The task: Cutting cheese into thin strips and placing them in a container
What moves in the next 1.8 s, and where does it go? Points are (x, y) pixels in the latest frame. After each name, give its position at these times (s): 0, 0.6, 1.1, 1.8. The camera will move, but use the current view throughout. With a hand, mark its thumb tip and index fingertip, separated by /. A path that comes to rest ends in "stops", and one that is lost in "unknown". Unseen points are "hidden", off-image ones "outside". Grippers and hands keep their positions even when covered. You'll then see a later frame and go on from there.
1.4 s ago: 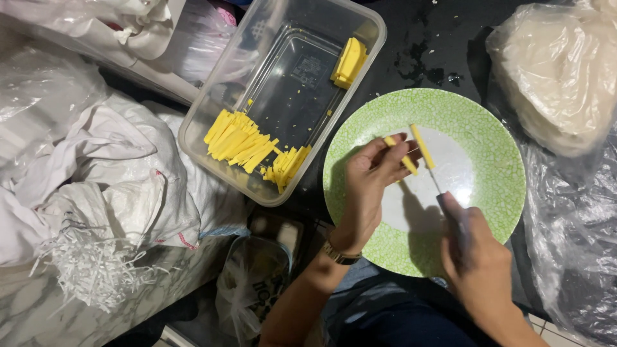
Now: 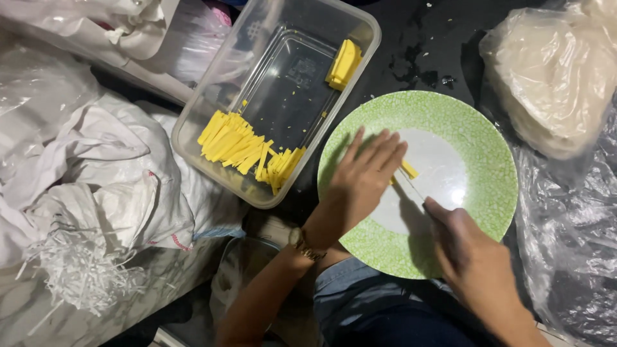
kitchen knife with dark handle: (427, 209) (442, 193) stops
left hand: (375, 167)/(407, 148) (357, 161)/(389, 142) stops
right hand: (435, 239)/(429, 204) (454, 215)/(445, 192) stops

